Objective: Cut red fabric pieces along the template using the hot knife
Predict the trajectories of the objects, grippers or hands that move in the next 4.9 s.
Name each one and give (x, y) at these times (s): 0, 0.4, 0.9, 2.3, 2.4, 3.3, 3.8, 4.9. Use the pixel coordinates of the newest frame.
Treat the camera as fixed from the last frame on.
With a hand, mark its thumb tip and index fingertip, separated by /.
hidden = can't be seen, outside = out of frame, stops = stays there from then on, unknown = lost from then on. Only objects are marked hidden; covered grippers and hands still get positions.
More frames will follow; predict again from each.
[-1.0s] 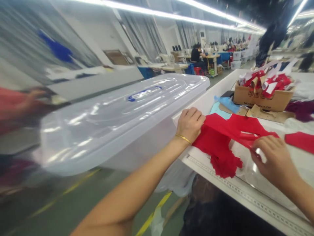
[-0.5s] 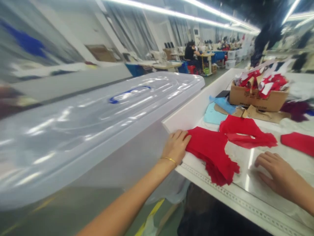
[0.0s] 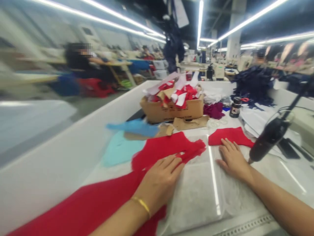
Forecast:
red fabric panel: hidden hidden hidden hidden hidden (225, 157) (212, 173) (204, 176)
left hand: (172, 169)/(183, 166) (206, 142)/(210, 145) (207, 140)/(211, 143) (207, 143)/(206, 147) (208, 144)/(207, 147) (212, 176)/(207, 172) (156, 220)/(180, 201) (258, 225)/(246, 188)
right hand: (216, 159)/(218, 149) (222, 153)/(222, 144) (223, 153)/(224, 146) (225, 153)/(221, 148) (225, 153)/(221, 148) (213, 172)/(219, 177) (220, 155)/(224, 164) (246, 174)/(246, 174)

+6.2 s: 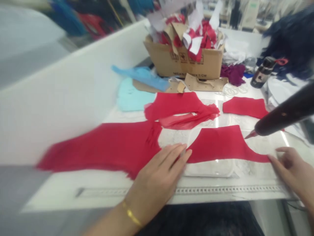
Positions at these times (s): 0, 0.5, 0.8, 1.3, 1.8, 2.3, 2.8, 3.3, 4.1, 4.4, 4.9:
black hot knife: (285, 113) (285, 113) (285, 113) (285, 113) (285, 113) (285, 113) (285, 113) (285, 113) (285, 113) (285, 113) (307, 116)
red fabric panel: (221, 144) (219, 146) (217, 146) (214, 147) (219, 148) (219, 148) (219, 148) (219, 148) (224, 143) (219, 141) (219, 141)
sheer red mesh piece: (185, 121) (185, 121) (185, 121) (185, 121) (198, 116) (199, 113) (215, 142) (223, 144) (225, 141) (219, 140) (219, 140)
left hand: (179, 165)/(193, 154) (181, 159)/(185, 161) (183, 158)/(185, 162) (178, 155)/(187, 154) (178, 129)/(183, 130) (169, 116)/(176, 116) (174, 145)/(175, 153) (187, 157)/(199, 150) (215, 168)/(216, 144) (230, 179)/(233, 153) (256, 197)/(256, 164)

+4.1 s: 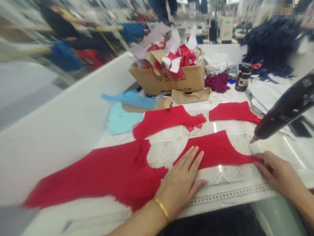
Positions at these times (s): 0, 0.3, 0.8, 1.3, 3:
black hot knife: (285, 108) (285, 108) (281, 112) (308, 126) hidden
red fabric panel: (211, 150) (204, 150) stops
sheer red mesh piece: (212, 149) (205, 149) stops
left hand: (204, 177)/(204, 152) (220, 187)/(220, 159) (249, 202)/(246, 167) (262, 208)/(258, 169) (231, 176)/(225, 148)
right hand: (259, 160)/(254, 158) (266, 153)/(265, 149) (250, 133)/(259, 117) (268, 128)/(274, 130) unknown

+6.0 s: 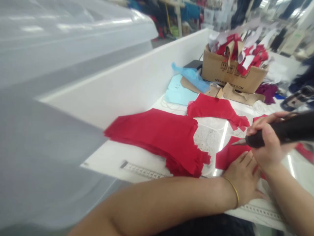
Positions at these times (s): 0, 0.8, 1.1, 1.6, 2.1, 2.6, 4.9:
black hot knife: (285, 130) (295, 114) (295, 119) (295, 129) (298, 129) (313, 120) outside
left hand: (270, 200)/(262, 162) (267, 201)/(260, 162) (266, 201)/(259, 164) (268, 199)/(262, 164) (268, 199)/(260, 163) (262, 197)/(258, 160) unknown
right hand: (263, 123)/(278, 117) (259, 113)/(270, 109) (259, 117)/(269, 113) (254, 128)/(268, 118) (261, 126)/(273, 117) (277, 118)/(287, 112) (270, 160)/(286, 149)

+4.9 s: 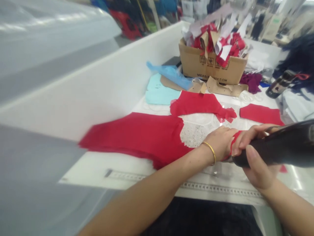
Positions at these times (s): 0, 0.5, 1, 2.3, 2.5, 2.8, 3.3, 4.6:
black hot knife: (280, 146) (278, 148) (276, 146) outside outside outside outside outside
red fabric panel: (236, 139) (236, 139) (236, 139) (236, 139) (236, 139) (236, 139) (236, 139) (226, 147)
sheer red mesh piece: (236, 139) (236, 139) (236, 139) (236, 139) (236, 139) (236, 139) (236, 139) (226, 145)
right hand: (244, 145)/(256, 132) (248, 145)/(257, 133) (242, 144)/(254, 136) (291, 144)/(302, 138) (302, 146)/outside (304, 146)/outside outside outside

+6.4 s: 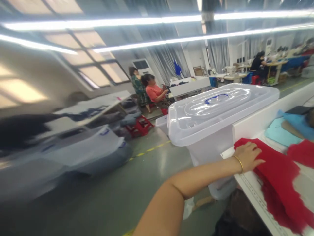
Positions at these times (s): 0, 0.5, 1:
left hand: (266, 161)/(260, 152) (277, 163)/(274, 152) outside

